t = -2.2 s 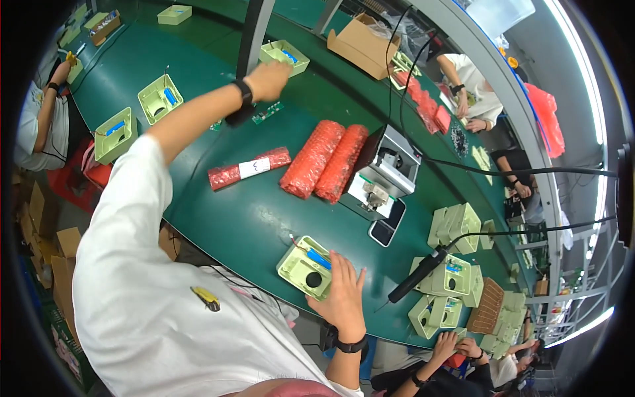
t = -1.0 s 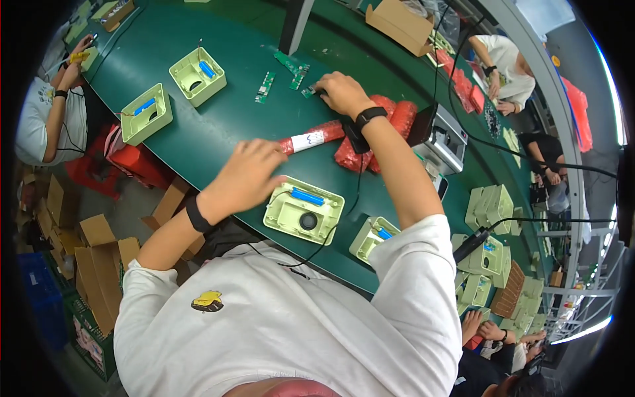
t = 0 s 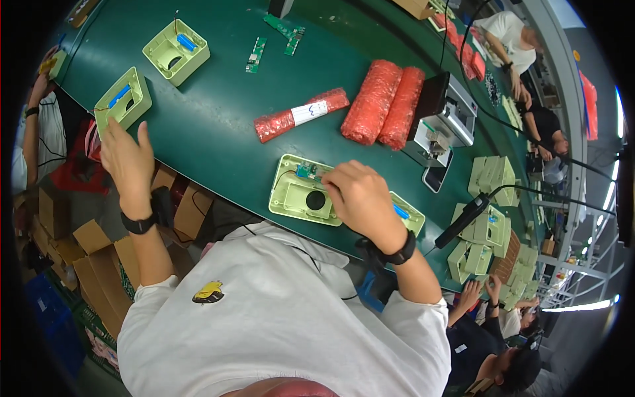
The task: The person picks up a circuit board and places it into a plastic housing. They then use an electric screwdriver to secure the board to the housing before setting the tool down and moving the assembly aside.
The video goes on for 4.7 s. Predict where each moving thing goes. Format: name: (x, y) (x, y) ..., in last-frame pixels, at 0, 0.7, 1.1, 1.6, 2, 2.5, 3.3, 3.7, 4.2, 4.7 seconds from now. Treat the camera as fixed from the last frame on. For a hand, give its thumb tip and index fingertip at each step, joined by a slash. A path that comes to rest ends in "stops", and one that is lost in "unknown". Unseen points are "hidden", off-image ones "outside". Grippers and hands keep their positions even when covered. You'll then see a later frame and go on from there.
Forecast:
light green plastic housing: (404, 216) (404, 216) (404, 216) (411, 230) (404, 221) (386, 221) (391, 200) (391, 194) stops
small green circuit board: (256, 55) (256, 55) (256, 55) (267, 59) (413, 222) (403, 207) (407, 187) (408, 181) (407, 176) (407, 175)
black electric screwdriver: (461, 221) (461, 221) (461, 221) (461, 221) (461, 221) (461, 221) (471, 211) (517, 181) (487, 183) (478, 190)
left hand: (144, 123)/(126, 109) (292, 210)/(296, 167) (290, 200)/(293, 164) (260, 68)/(245, 64) (388, 225)/(395, 209) (360, 234)/(386, 204) (362, 213)/(381, 181) (364, 207)/(385, 175) stops
right hand: (331, 183)/(327, 178) (320, 183)/(316, 178) (319, 181)/(317, 175) (376, 196)/(379, 190) (396, 229)/(402, 224) (395, 216)/(394, 214) (457, 214)/(456, 213) (517, 167)/(509, 152) (475, 171)/(469, 163) (463, 185)/(459, 176)

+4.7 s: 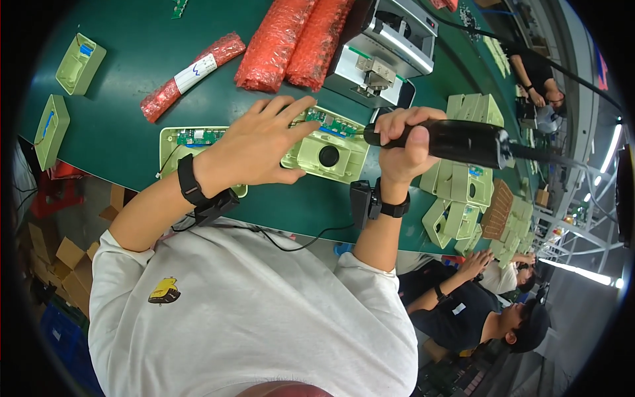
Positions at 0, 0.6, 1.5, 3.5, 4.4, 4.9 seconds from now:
light green plastic housing: (196, 157) (196, 157) (196, 157) (196, 157) (196, 157) (279, 160)
light green plastic housing: (326, 146) (327, 144) (328, 147) (325, 150) (365, 212) (365, 212)
small green circuit board: (200, 137) (200, 137) (200, 137) (200, 137) (200, 137) (286, 138)
small green circuit board: (331, 123) (332, 123) (334, 126) (327, 125) (373, 187) (373, 187)
black electric screwdriver: (439, 140) (505, 110) (448, 148) (407, 126) (467, 86) (436, 173)
left hand: (295, 168)/(314, 124) (296, 169)/(315, 125) (295, 170)/(315, 126) (301, 174)/(308, 121) (288, 213)/(323, 153) (262, 186)/(285, 134)
right hand: (417, 132)/(413, 117) (527, 129)/(513, 87) (432, 142)/(425, 124) (363, 118)/(367, 100) (456, 59)/(450, 54) (408, 176)/(401, 136)

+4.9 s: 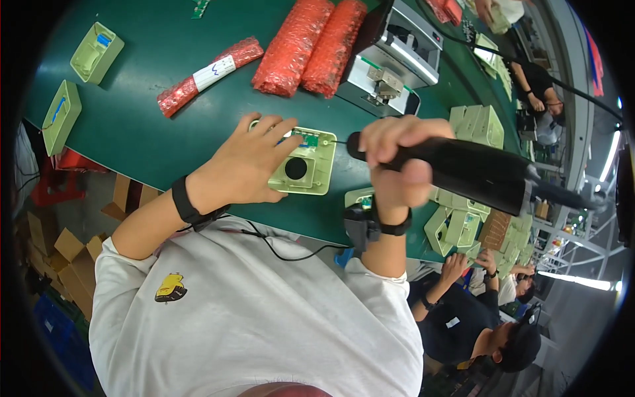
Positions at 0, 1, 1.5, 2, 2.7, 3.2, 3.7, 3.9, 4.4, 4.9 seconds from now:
light green plastic housing: (293, 160) (295, 160) (341, 157) (336, 156) (353, 165) (399, 236) (434, 239) stops
light green plastic housing: (363, 206) (363, 206) (363, 206) (363, 206) (363, 206) (363, 206) (432, 264) hidden hidden hidden
small green circuit board: (300, 140) (301, 138) (347, 139) (337, 133) (358, 145) (407, 222) (442, 236) (444, 229) stops
black electric screwdriver: (443, 167) (406, 162) (470, 101) (419, 133) (497, 254) (433, 290) (422, 277) (408, 210) (437, 182) (438, 192)
left hand: (272, 186)/(298, 136) (262, 187)/(285, 130) (313, 182)/(325, 112) (312, 186)/(323, 114) (312, 193)/(313, 148) (361, 239)/(384, 223) (399, 225)/(427, 204) (359, 192)/(364, 178) (184, 26)/(186, 4) outside
right hand: (418, 170)/(411, 137) (361, 162)/(367, 135) (457, 80)/(448, 72) (393, 139)/(392, 114) (503, 258)/(489, 228) (430, 274)/(426, 275) (426, 267)/(420, 263) (410, 206)/(409, 199) (423, 168)/(460, 178) (332, 143)/(357, 121)

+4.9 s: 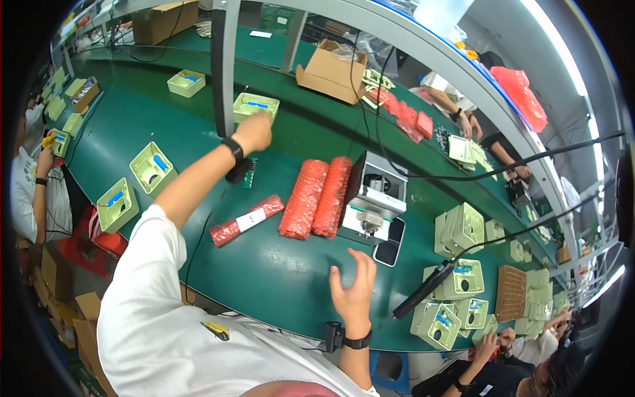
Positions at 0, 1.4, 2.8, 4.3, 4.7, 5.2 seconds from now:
light green plastic housing: (255, 108) (310, 288) (304, 285) (336, 286) stops
light green plastic housing: (153, 169) (153, 169) (153, 169) (252, 263) (267, 276) (266, 274)
small green circuit board: (250, 174) (247, 168) (310, 271) (343, 274) stops
small green circuit board: hidden (239, 162) (226, 171) (289, 241) (268, 260) (269, 257)
left hand: (267, 132)/(267, 117) (236, 166)/(241, 156) (288, 288)/(302, 269) (244, 279)/(238, 228) (262, 297)/(255, 254) (257, 293)/(258, 256)
right hand: (335, 269)/(351, 251) (255, 178)/(259, 175) (324, 282)/(325, 282) (312, 251)/(311, 244) (286, 267)/(288, 266) (284, 265)/(287, 265)

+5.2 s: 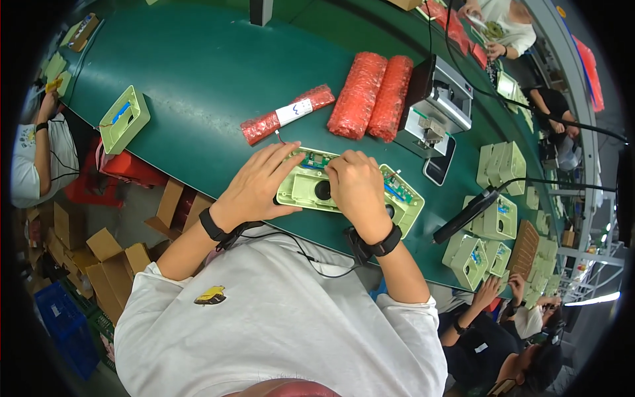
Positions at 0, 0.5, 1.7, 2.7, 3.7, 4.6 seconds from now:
light green plastic housing: (399, 200) (399, 200) (399, 200) (399, 187) (392, 186) (400, 186)
light green plastic housing: (313, 181) (315, 179) (319, 167) stops
small green circuit board: (398, 186) (398, 186) (398, 186) (399, 173) (390, 169) (400, 173)
black electric screwdriver: (465, 215) (465, 215) (465, 216) (501, 146) (452, 170) (486, 196)
left hand: (294, 203)/(300, 159) (291, 201)/(303, 159) (334, 218)/(373, 167) (359, 207)/(381, 161) (360, 205)/(381, 158) (359, 208)/(378, 166)
right hand: (328, 170)/(332, 170) (331, 166)/(334, 166) (462, 202)/(472, 210) (487, 118)/(491, 121) (420, 148)/(429, 151) (477, 178)/(479, 175)

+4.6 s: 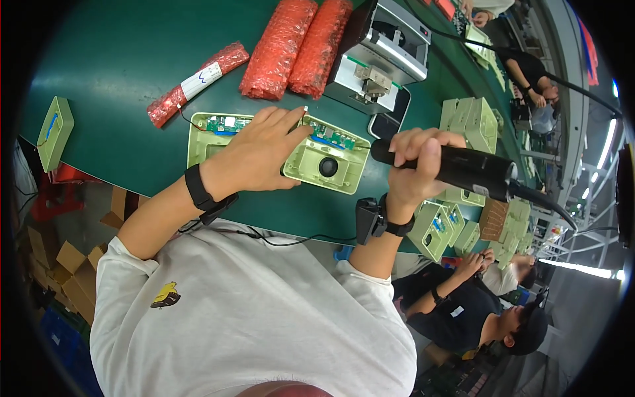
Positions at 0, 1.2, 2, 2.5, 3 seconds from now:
light green plastic housing: (326, 154) (329, 158) (355, 211) stops
light green plastic housing: (222, 141) (222, 141) (305, 169) (302, 169) (322, 160)
small green circuit board: (332, 135) (333, 137) (361, 199) stops
small green circuit board: (227, 124) (227, 124) (313, 149) (313, 148) (325, 137)
black electric screwdriver: (446, 166) (433, 151) (430, 169) (406, 168) (470, 123)
left hand: (291, 178)/(309, 127) (294, 179)/(309, 130) (288, 194)/(310, 152) (290, 194)/(310, 154) (286, 177)/(311, 121)
right hand: (431, 142)/(436, 138) (412, 123)/(416, 128) (395, 140)/(405, 139) (366, 145)/(378, 145) (461, 83)/(462, 87)

